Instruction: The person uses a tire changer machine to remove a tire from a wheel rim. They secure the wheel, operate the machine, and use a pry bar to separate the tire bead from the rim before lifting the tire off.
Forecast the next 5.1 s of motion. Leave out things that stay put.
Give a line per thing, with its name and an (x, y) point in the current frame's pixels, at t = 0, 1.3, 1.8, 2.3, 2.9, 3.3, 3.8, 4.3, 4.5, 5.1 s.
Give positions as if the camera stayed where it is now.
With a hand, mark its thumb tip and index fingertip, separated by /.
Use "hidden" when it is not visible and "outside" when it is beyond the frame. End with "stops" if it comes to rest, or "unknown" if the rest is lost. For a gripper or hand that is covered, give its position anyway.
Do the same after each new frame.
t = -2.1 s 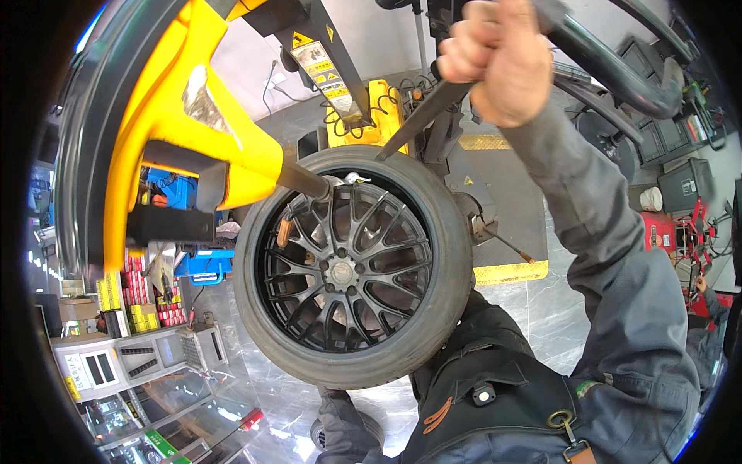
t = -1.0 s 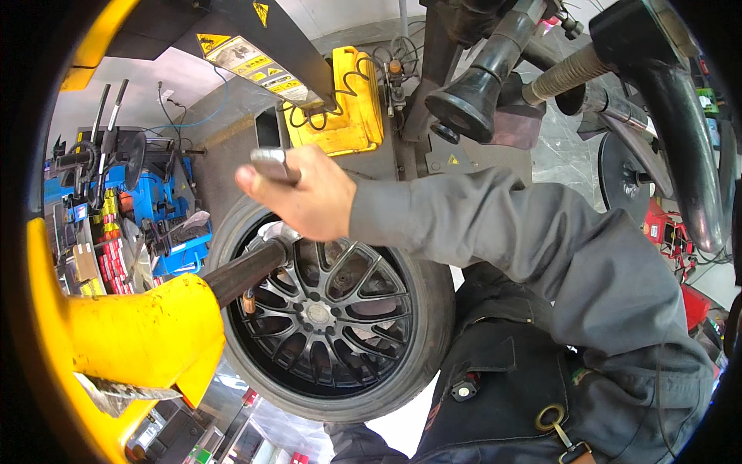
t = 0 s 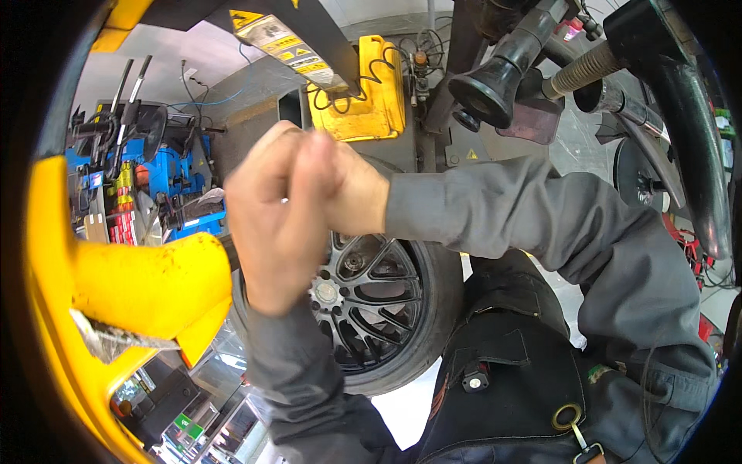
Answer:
steel pry bar: hidden hidden (284, 226) (284, 226) (284, 226) (236, 374) (306, 332) (323, 315) (319, 347) (318, 351)
worn black rubber tire: (345, 284) (345, 284) (345, 284) (341, 271) (342, 273) (335, 280) (336, 283) (331, 303) (312, 353) (311, 357)
left hand: (302, 164)/(300, 183) (273, 105)/(313, 171) (279, 281)/(288, 269) (221, 304)/(231, 289) (348, 357)/(344, 340) (313, 292)/(281, 323) (315, 380)/(293, 413) (332, 352)/(318, 356) (332, 349)/(322, 347) (321, 341)/(317, 341)
right hand: (289, 201)/(295, 188) (432, 212)/(418, 222) (434, 203)/(419, 214) (445, 202)/(432, 210) (446, 207)/(429, 219) (443, 204)/(424, 213) (447, 214)/(431, 228) (470, 208)/(461, 198) (415, 343)/(418, 336) (411, 338)/(419, 335)

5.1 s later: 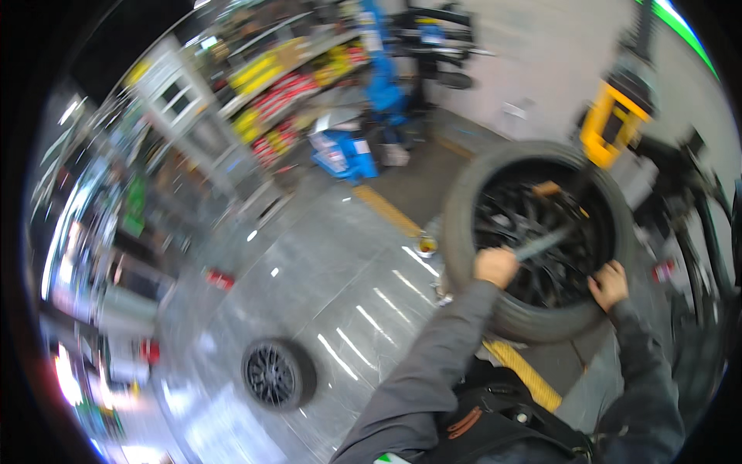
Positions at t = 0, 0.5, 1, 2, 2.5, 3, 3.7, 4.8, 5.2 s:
steel pry bar: (539, 245) (539, 237) (530, 228) (507, 197) (542, 276) (503, 361) hidden hidden hidden
worn black rubber tire: (540, 240) (562, 229) (555, 218) (519, 195) (539, 181) (524, 215) (506, 200) (547, 167) (554, 187)
left hand: (512, 258)/(504, 258) (489, 237)/(482, 225) (486, 211)/(487, 198) (467, 148)/(472, 140) (459, 199)/(474, 200) (473, 197)/(468, 193) (475, 214)/(458, 216) (374, 234)/(371, 248) (337, 294)/(335, 305)
right hand: (592, 281)/(597, 281) (549, 297)/(557, 304) (498, 280)/(507, 297) (481, 212)/(483, 229) (523, 285)/(513, 273) (488, 360)/(479, 367) (510, 347)/(505, 348) (561, 168)/(578, 199) (565, 165)/(580, 182)

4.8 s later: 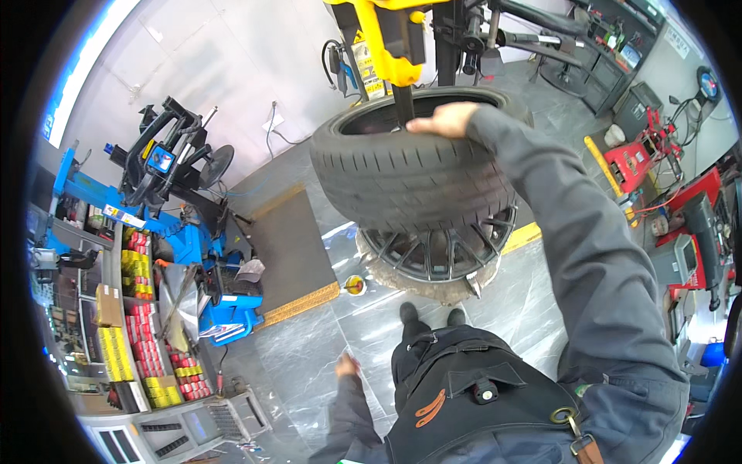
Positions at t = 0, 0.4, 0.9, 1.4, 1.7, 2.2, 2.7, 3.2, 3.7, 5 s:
worn black rubber tire: (417, 157) (420, 157) (424, 156) (449, 168) (481, 179) (451, 202) (469, 214) (479, 311) (426, 396) (429, 425)
left hand: (340, 347)/(354, 355) (388, 401)/(399, 405) (378, 399)/(385, 403) (379, 132)/(378, 136) (350, 127)/(351, 130) (359, 188)/(344, 183) (360, 176)/(363, 170) (386, 293)/(386, 291) (433, 360)/(426, 362) (418, 410)/(414, 401)
right hand: (408, 131)/(437, 131) (399, 122)/(416, 114) (400, 124)/(415, 113) (396, 249)/(408, 229) (418, 243)/(432, 232) (461, 200)/(467, 197) (361, 250)/(376, 240) (458, 372)/(438, 367) (417, 413)/(405, 398) (420, 444)/(416, 452)

